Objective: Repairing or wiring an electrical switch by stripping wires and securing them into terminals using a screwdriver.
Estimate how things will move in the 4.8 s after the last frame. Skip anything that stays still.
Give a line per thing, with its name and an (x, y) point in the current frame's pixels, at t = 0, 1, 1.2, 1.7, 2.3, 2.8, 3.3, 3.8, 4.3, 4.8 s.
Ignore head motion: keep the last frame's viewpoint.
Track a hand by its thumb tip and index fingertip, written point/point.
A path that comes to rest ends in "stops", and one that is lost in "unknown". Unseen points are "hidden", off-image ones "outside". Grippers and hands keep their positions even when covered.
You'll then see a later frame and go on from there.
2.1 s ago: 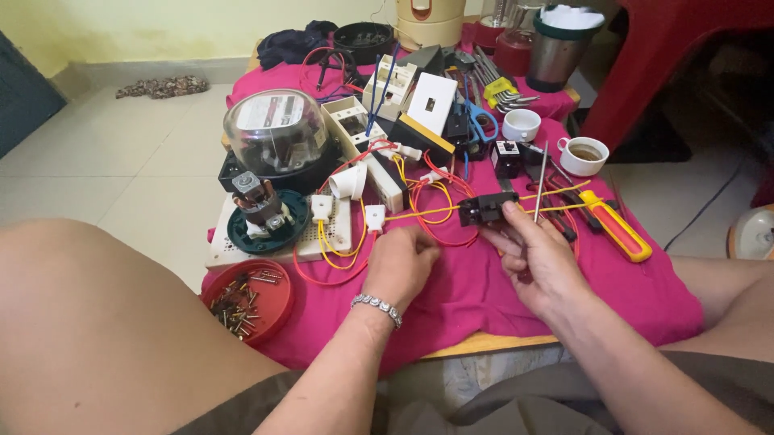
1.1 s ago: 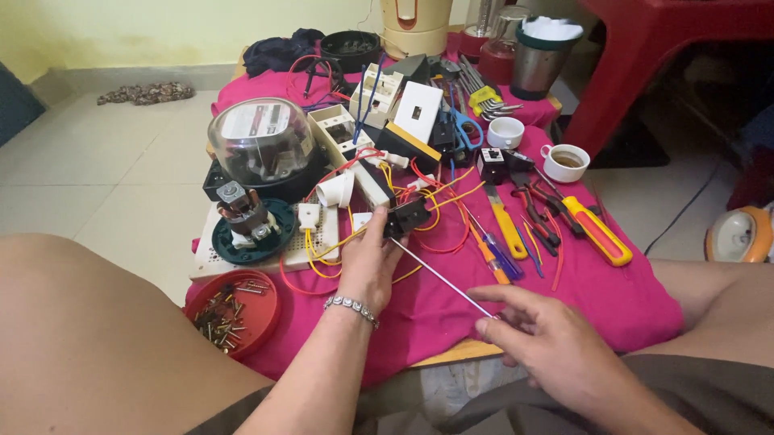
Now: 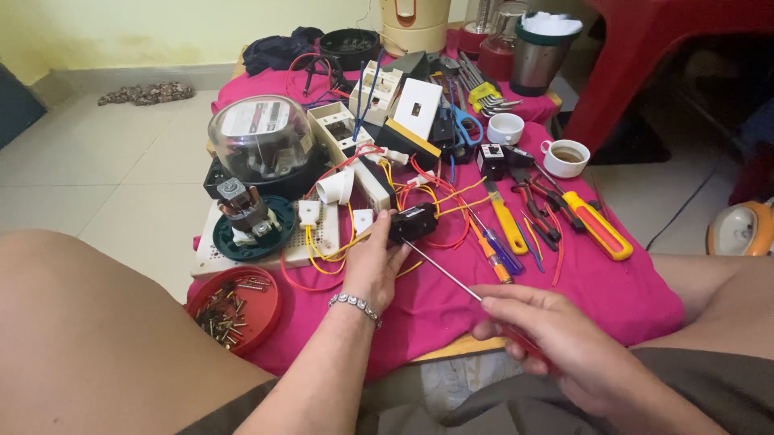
left hand: (381, 215)/(395, 213) (384, 213)/(397, 210) (385, 213)/(397, 210) (380, 212)/(391, 207) (389, 212)/(400, 207) (390, 213)/(401, 210) (388, 211)/(397, 208) (394, 209)/(396, 205) stops
right hand: (493, 304)/(472, 297) (486, 304)/(460, 296) (480, 321)/(468, 298) (478, 327)/(468, 311) (475, 300)/(463, 314) (467, 296)/(452, 309) (461, 293)/(457, 298) (456, 294)/(456, 294) (454, 297)/(455, 289) (452, 293)/(456, 281)

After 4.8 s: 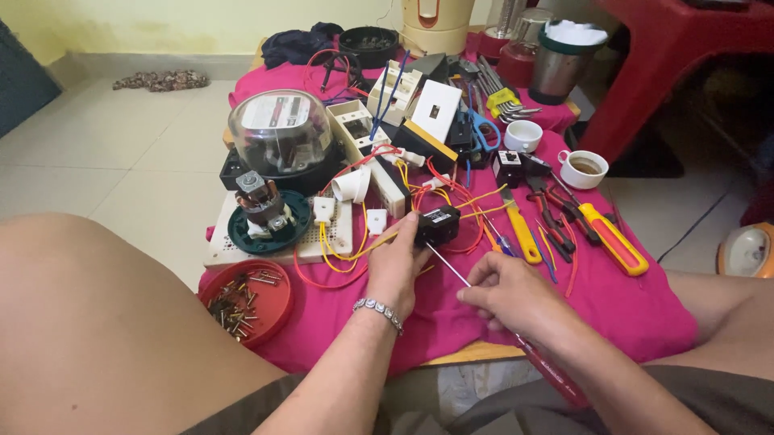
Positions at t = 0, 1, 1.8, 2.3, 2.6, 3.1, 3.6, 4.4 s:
long red-handled screwdriver: (503, 320) (513, 284) (491, 299) (501, 294) (500, 293) (495, 299) (499, 301) (503, 296)
left hand: (414, 213)/(416, 212) (388, 220)/(397, 212) (398, 222)/(406, 211) (398, 220)/(406, 211) (398, 220)/(406, 209) (403, 218)/(412, 204) (407, 214)/(419, 208) (414, 216)/(425, 210)
right hand: (466, 297)/(471, 286) (513, 278)/(500, 261) (490, 320)/(478, 285) (504, 309)/(489, 288) (506, 309)/(491, 288) (511, 295)/(490, 309) (513, 297)/(483, 288) (507, 318)/(499, 294)

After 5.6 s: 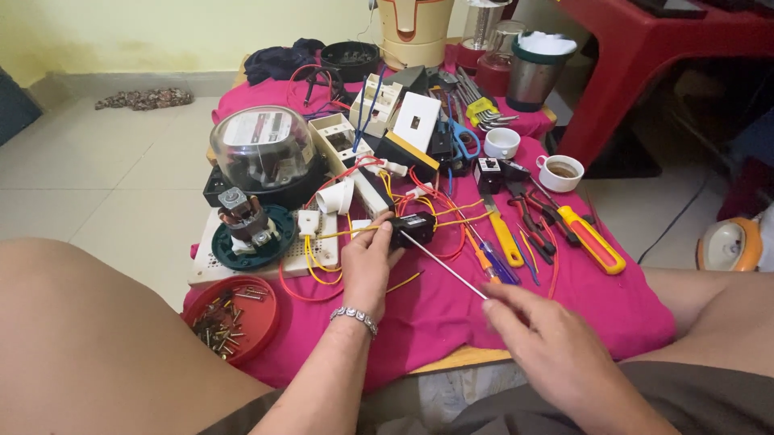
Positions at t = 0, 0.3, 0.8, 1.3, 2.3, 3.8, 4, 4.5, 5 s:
long red-handled screwdriver: (480, 294) (479, 295) (482, 290) (484, 292) (478, 301) (479, 309) (481, 310) (483, 311) (477, 304)
right hand: (493, 310)/(489, 296) (490, 322)/(484, 292) (494, 313)/(488, 294) (496, 317)/(483, 287) (487, 311)/(475, 314) (492, 306)/(478, 322) (486, 328)/(482, 308) (498, 305)/(464, 311) (481, 325)/(466, 294)

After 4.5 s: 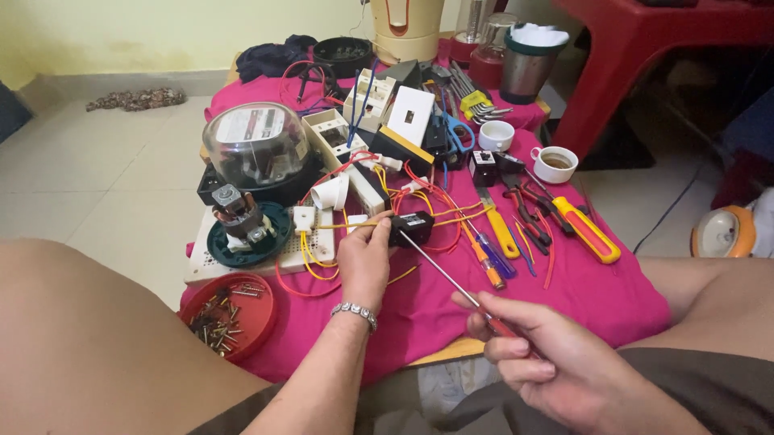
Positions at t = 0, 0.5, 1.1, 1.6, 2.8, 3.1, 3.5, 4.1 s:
black switch with yellow wires: (410, 228) (415, 220) (409, 215) (406, 211) (438, 224) stops
long red-handled screwdriver: (478, 304) (472, 297) (465, 295) (463, 286) (487, 236) stops
left hand: (384, 224)/(393, 218) (385, 219)/(397, 206) (382, 214)/(395, 205) (377, 207)/(391, 203) (404, 224)/(408, 213) (396, 220)/(398, 215) stops
right hand: (492, 299)/(458, 305) (476, 319)/(460, 288) (470, 308)/(447, 282) (477, 295)/(450, 274) (463, 218)/(459, 228) (462, 220)/(460, 230) stops

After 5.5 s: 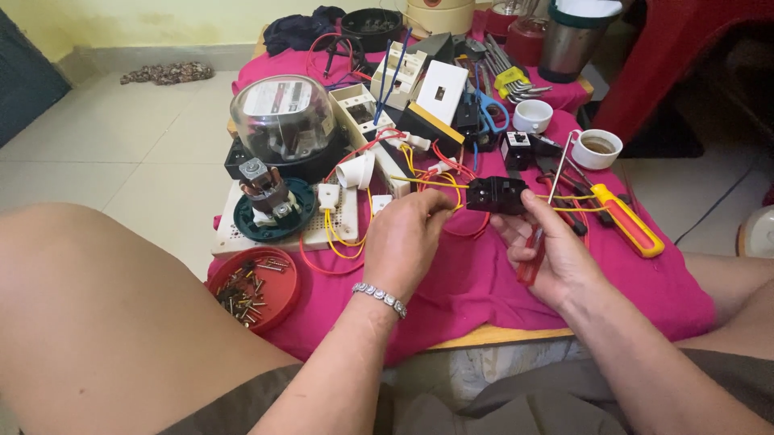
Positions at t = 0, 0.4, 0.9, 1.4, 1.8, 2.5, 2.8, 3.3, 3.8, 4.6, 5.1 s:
black switch with yellow wires: (496, 196) (493, 197) (487, 201) (484, 201) (491, 193) (480, 202) (478, 202) (469, 206) (455, 201) (429, 198) (433, 198)
long red-handled screwdriver: (547, 208) (544, 208) (542, 206) (538, 210) (544, 207) (533, 208) (529, 209) (521, 210) (502, 206) (509, 283) (509, 279)
short yellow wire piece: (452, 210) (453, 210) (452, 214) (440, 211) (413, 203) (402, 213) (401, 211) (393, 206) (377, 205) (365, 209) (367, 210)
left hand: (445, 217)/(452, 209) (443, 217)/(451, 210) (442, 219)/(449, 217) (443, 215)/(445, 206) (454, 217)/(451, 225) (430, 204)/(437, 204) (430, 206)/(434, 208) (429, 208)/(433, 211) (418, 203)/(421, 200) (397, 206)/(395, 197) (401, 206)/(401, 195)
right hand: (526, 189)/(519, 202) (523, 191)/(514, 203) (514, 196)/(512, 206) (511, 202)/(508, 210) (518, 193)/(511, 202) (503, 201)/(507, 211) (501, 198)/(506, 212) (495, 205)/(497, 215) (480, 200)/(481, 210) (512, 307)/(491, 262) (512, 293)/(497, 268)

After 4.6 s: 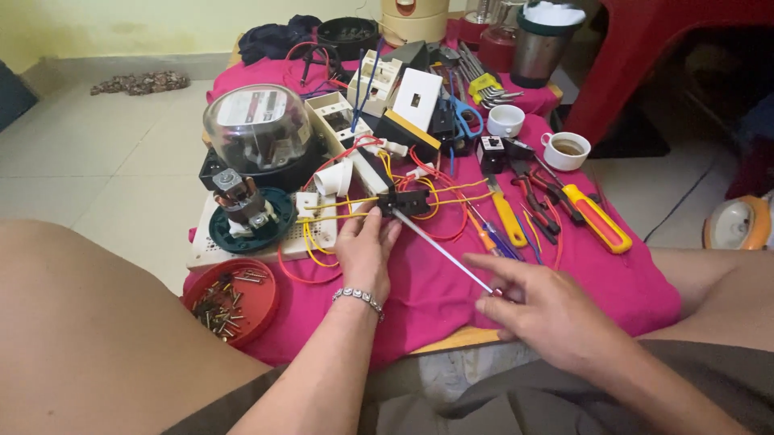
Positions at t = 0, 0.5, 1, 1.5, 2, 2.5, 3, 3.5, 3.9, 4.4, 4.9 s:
right hand: (485, 308)/(465, 264) (483, 294)/(469, 271) (476, 294)/(468, 274) (487, 278)/(460, 272) (482, 275)/(471, 293) (485, 274)/(470, 292) (488, 279)/(477, 288) (487, 279)/(475, 290) (477, 289)/(469, 292) (470, 295)/(467, 291) (468, 297)/(466, 292)

